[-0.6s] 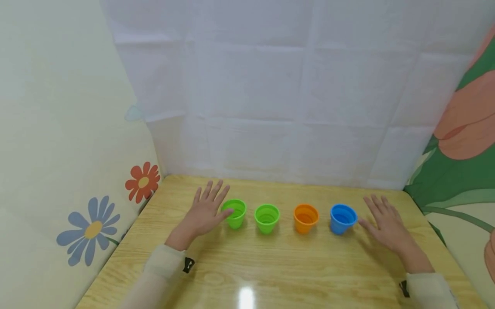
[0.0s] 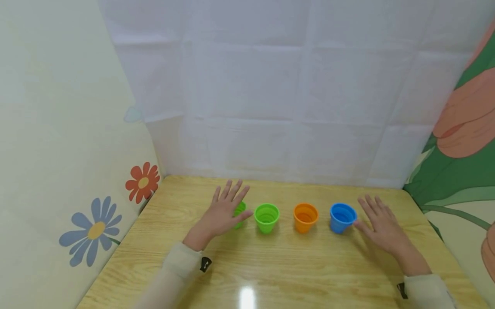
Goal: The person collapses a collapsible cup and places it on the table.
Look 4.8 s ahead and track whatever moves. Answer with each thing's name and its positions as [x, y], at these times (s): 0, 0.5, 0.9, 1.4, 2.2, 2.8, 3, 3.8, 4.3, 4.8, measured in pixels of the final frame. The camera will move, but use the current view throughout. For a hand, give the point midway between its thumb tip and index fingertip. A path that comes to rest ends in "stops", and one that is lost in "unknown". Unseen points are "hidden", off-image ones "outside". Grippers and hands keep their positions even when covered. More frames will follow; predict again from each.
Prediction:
blue collapsible cup: [343, 218] [343, 218] [343, 218] [343, 218] [343, 218] [343, 218] [343, 218] [343, 218] [338, 217] [323, 216]
left hand: [234, 198] [246, 198] [260, 199] [276, 204] [303, 213] [315, 215] [317, 215] [319, 215] [318, 213] [301, 210]
right hand: [339, 208] [335, 210] [332, 212] [329, 213] [326, 215] unknown

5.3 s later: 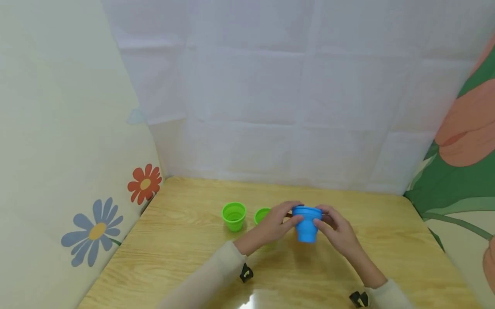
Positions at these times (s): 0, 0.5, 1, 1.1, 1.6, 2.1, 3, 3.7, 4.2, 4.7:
blue collapsible cup: [307, 224] [287, 240] [281, 252] stops
left hand: [287, 210] [266, 224] [259, 235] [260, 235] [260, 237] [259, 240] [258, 241] [259, 245] [258, 243] [259, 239]
right hand: [298, 213] [279, 226] [272, 237] [272, 237] [270, 239] stops

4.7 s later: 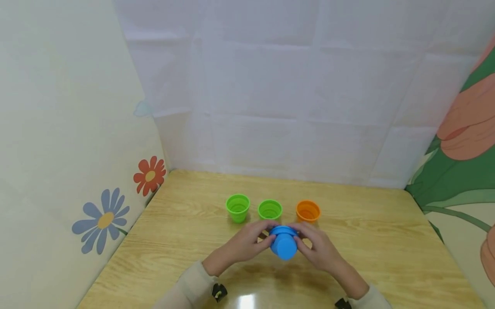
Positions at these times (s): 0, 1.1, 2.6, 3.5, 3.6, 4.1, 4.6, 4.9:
left hand: [263, 230] [265, 230] [263, 222] [262, 220] [261, 220] [262, 224] stops
right hand: [274, 231] [274, 229] [277, 223] stops

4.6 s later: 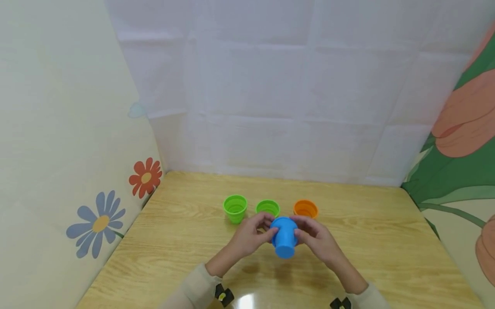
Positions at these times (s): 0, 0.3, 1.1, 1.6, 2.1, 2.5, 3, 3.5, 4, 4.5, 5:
right hand: [275, 222] [274, 223] [273, 224] [275, 222] [276, 221] [275, 224] [273, 228] [271, 230] stops

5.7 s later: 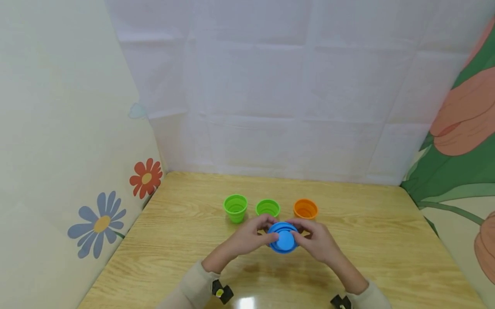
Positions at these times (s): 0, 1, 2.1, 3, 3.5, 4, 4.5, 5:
left hand: [263, 229] [263, 227] [258, 220] [261, 225] [259, 222] [264, 228] [265, 229] [264, 233]

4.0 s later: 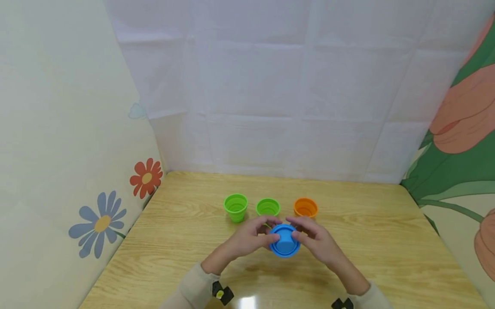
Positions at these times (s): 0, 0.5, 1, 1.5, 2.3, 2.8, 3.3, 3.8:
right hand: [274, 224] [272, 227] [269, 231] [268, 233] [272, 227] [271, 229] [272, 230] [279, 225]

